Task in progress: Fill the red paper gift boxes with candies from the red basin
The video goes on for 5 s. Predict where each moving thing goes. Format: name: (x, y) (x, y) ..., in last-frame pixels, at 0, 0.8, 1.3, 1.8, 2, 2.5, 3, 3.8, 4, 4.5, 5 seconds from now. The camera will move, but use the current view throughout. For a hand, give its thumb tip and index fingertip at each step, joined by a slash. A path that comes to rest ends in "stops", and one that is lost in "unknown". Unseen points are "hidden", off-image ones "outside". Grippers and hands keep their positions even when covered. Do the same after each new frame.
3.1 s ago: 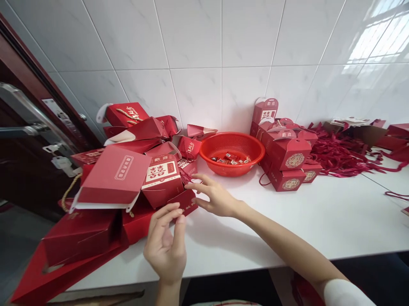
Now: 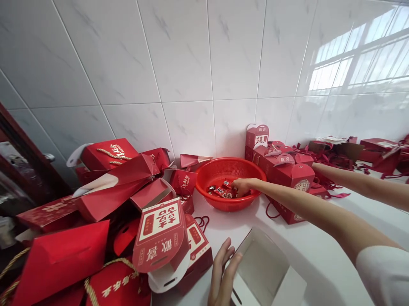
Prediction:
small orange-red wrapped candy: hidden hidden (239, 183) (234, 211) (231, 240) (219, 254) (220, 257) (216, 268) (215, 268) (218, 266) (221, 255)
flat maroon snack packet: hidden hidden hidden (249, 223) (258, 296) outside outside (227, 245) (227, 245) (229, 242) (229, 230)
right hand: (239, 201)/(233, 195) (236, 182)/(236, 174) (244, 186)/(242, 173) (227, 201)/(228, 200) (224, 212)/(224, 219) (263, 237)/(254, 236) outside (230, 195)/(218, 187) (231, 201)/(221, 201) (228, 186)/(235, 187) (233, 178)/(239, 184)

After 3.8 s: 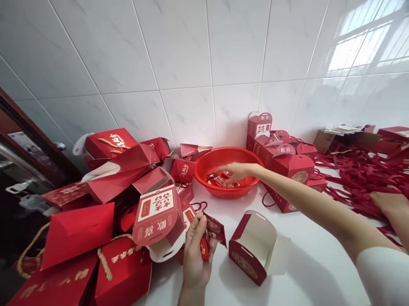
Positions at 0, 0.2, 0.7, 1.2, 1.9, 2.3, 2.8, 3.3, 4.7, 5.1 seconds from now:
dark red gift box with round gold emblem: (253, 248) (253, 248) (253, 248) (253, 248) (253, 248) (253, 248) (253, 248) (239, 236) (246, 238) (247, 233)
small orange-red wrapped candy: (204, 248) (205, 248) (206, 247) (210, 238) (227, 243) (255, 247) hidden hidden hidden hidden
flat maroon snack packet: (215, 229) (216, 230) (217, 227) (218, 218) (242, 214) (246, 227) hidden hidden (255, 247) (255, 247)
red and white wrapped candies: hidden hidden (232, 170) (234, 168) (256, 196) (270, 197) (274, 190) (256, 214) (255, 219) (258, 238)
left hand: (206, 218)/(200, 216) (206, 219)/(200, 216) (208, 219)/(204, 218) (211, 211)/(206, 223) (223, 212)/(225, 210) (256, 215)/(252, 205) (261, 209)/(265, 197) (244, 229)/(246, 200) (228, 234)/(243, 220) (227, 236)/(226, 202)
right hand: (225, 184)/(215, 177) (227, 190)/(218, 189) (224, 176)/(232, 177) (228, 169)/(235, 174) (245, 216)/(239, 205) (264, 206)/(260, 205) (272, 189)/(268, 193) (256, 220)/(245, 217) (251, 225)/(245, 222) (255, 223)/(246, 210)

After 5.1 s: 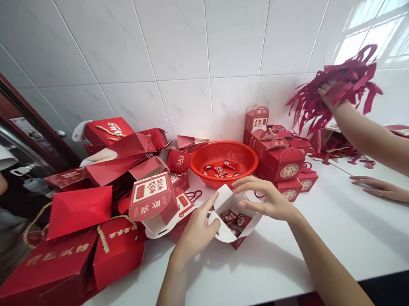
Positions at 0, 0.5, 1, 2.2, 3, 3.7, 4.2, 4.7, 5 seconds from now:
dark red gift box with round gold emblem: (235, 218) (236, 219) (243, 224) (233, 219) (408, 170) outside stops
red candy packet with yellow mark: hidden hidden hidden hidden hidden (201, 194) (201, 194) (198, 194) (226, 164)
left hand: (216, 220)/(217, 190) (217, 218)/(221, 190) (236, 225)/(239, 220) (229, 211)/(229, 204) (224, 209)/(231, 207) (229, 213)/(236, 211) (216, 210)/(222, 209) (211, 212)/(218, 212) (212, 212)/(219, 216)
right hand: (240, 206)/(233, 196) (241, 208)/(235, 189) (245, 205)/(249, 200) (223, 248)/(227, 211) (343, 188)/(333, 167) (323, 154)/(329, 149) (248, 185)/(243, 180) (203, 199)/(198, 194) (219, 167)/(220, 164)

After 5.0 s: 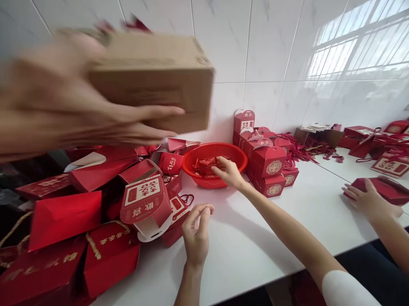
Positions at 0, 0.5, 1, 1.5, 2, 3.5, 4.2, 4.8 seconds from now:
pinkish red gift box with cream label: (147, 207) (147, 207) (147, 207) (147, 207) hidden (239, 243) (221, 218) (221, 217)
left hand: (206, 209)/(213, 212) (208, 207)/(213, 209) (202, 210)/(208, 212) (190, 220)/(197, 219) unknown
right hand: (212, 167)/(212, 164) (230, 165)/(232, 163) (199, 197)/(195, 193) (199, 204)/(196, 202) (203, 184)/(197, 172) (241, 220)/(225, 206) (229, 200)/(222, 196) (232, 212)/(225, 194)

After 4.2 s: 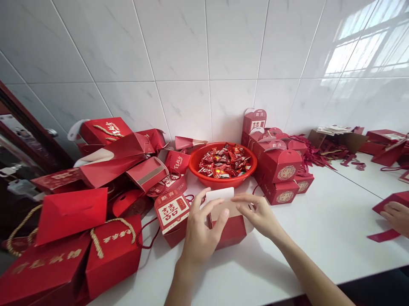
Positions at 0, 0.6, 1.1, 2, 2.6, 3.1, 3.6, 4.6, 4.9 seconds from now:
pinkish red gift box with cream label: (227, 224) (227, 223) (232, 229) (233, 223) (236, 221) stops
red snack packet with black and white lettering: hidden hidden hidden hidden hidden hidden hidden (218, 165) (206, 210)
left hand: (222, 207)/(222, 201) (218, 213)/(209, 196) (229, 250)/(208, 195) (224, 234)/(206, 199) (219, 219)/(219, 199) (217, 219)/(220, 203) (217, 220)/(221, 204) (211, 211)/(209, 193) (200, 204)/(204, 206)
right hand: (237, 205)/(229, 200) (240, 220)/(232, 198) (247, 229)/(233, 194) (244, 194)/(236, 195) (227, 176)/(218, 165) (220, 159)/(220, 157) (222, 180)/(217, 170) (219, 168)/(213, 164) (214, 205)/(206, 199)

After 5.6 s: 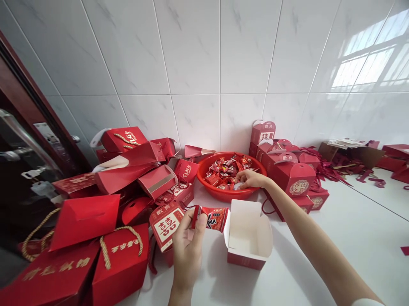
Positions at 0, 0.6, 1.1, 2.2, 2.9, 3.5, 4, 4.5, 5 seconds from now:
red snack packet with black and white lettering: (210, 218) (210, 220) (213, 220) (213, 221) (215, 219) (229, 215) (243, 221) (246, 228) (243, 227)
dark red candy packet with gold print: hidden hidden hidden hidden (236, 172) (250, 195) (255, 212) (257, 209) (246, 206)
small bright red candy packet: hidden hidden hidden hidden hidden (257, 208) (263, 208) (269, 208) (275, 207)
left hand: (205, 213)/(204, 219) (208, 212)/(207, 219) (211, 213)/(210, 218) (209, 215)/(210, 217) (211, 213)/(212, 218) (218, 203)/(221, 198) (247, 207)/(250, 201) (255, 215)/(257, 216) (244, 213)/(244, 218)
right hand: (237, 189)/(236, 184) (236, 172)/(236, 162) (232, 191)/(221, 177) (230, 173)/(226, 166) (234, 173)/(233, 165) (251, 196)/(244, 184) (257, 205)/(258, 205) (257, 199)/(259, 204) (284, 200)/(271, 188)

